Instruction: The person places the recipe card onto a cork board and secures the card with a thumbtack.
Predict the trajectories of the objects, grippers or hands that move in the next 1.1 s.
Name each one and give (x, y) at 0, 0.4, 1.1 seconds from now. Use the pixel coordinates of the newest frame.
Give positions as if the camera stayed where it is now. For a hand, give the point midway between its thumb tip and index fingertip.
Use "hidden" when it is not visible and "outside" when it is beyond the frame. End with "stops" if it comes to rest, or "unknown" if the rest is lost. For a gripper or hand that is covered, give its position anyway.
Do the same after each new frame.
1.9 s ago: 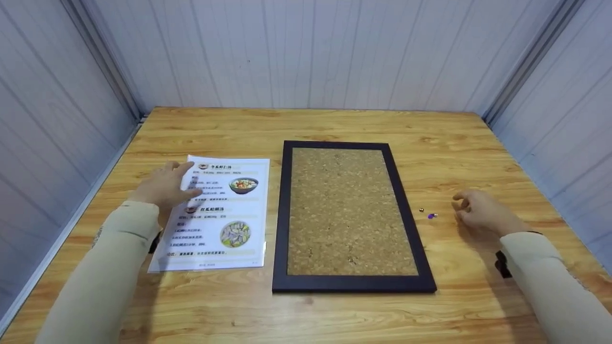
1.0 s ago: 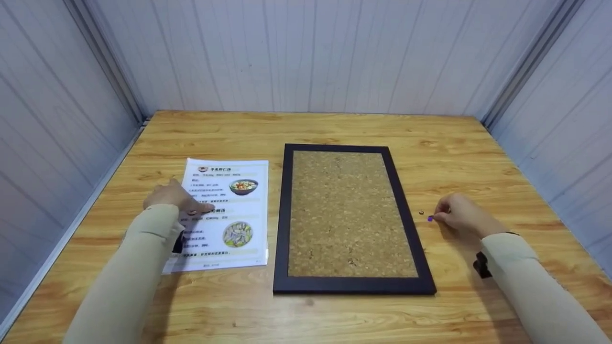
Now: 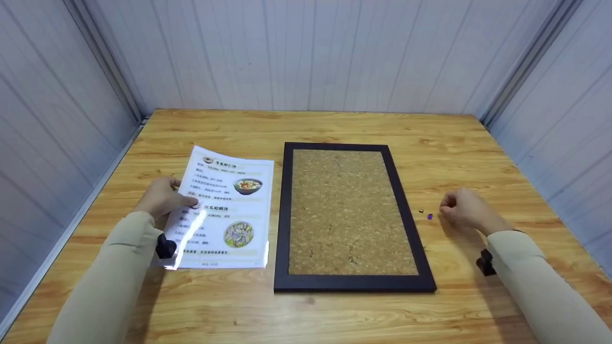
laminated recipe card: (222, 209) (214, 203) (223, 165)
left hand: (188, 193) (179, 184) (183, 154)
right hand: (438, 209) (439, 209) (423, 205)

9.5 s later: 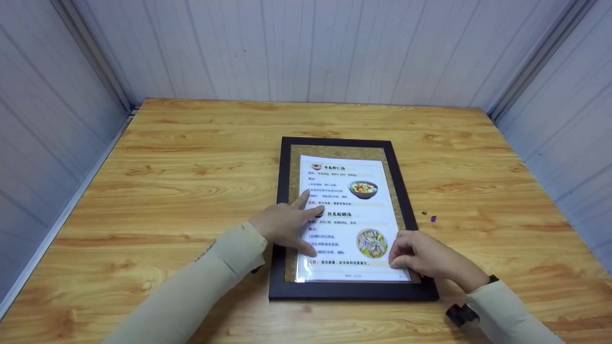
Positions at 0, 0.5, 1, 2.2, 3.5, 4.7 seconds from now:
purple thumbtack: (433, 219) (433, 219) (433, 219) hidden hidden (390, 169)
right hand: (388, 263) (390, 262) (392, 263) (414, 220) (430, 217) (388, 168)

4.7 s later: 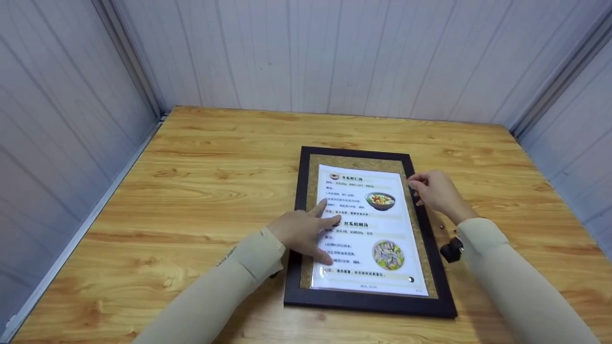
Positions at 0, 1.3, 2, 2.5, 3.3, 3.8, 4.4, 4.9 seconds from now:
purple thumbtack: (408, 182) (392, 181) (391, 181) (390, 181) hidden hidden hidden hidden
right hand: (406, 181) (389, 179) stops

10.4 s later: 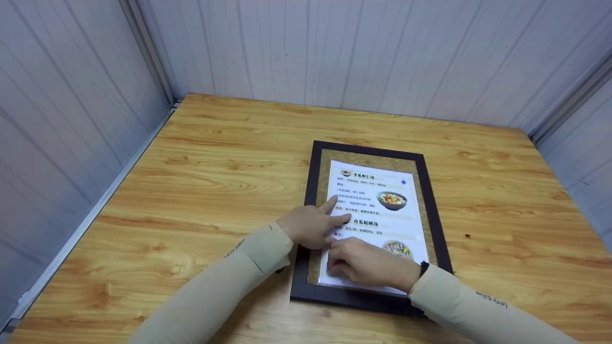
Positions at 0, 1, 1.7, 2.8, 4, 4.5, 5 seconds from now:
metal thumbtack: (468, 236) (468, 236) (468, 236) (468, 236) (467, 235) (467, 236) (435, 191)
right hand: (328, 271) (327, 272) (326, 272) (339, 272) (459, 231) (460, 228) (434, 194)

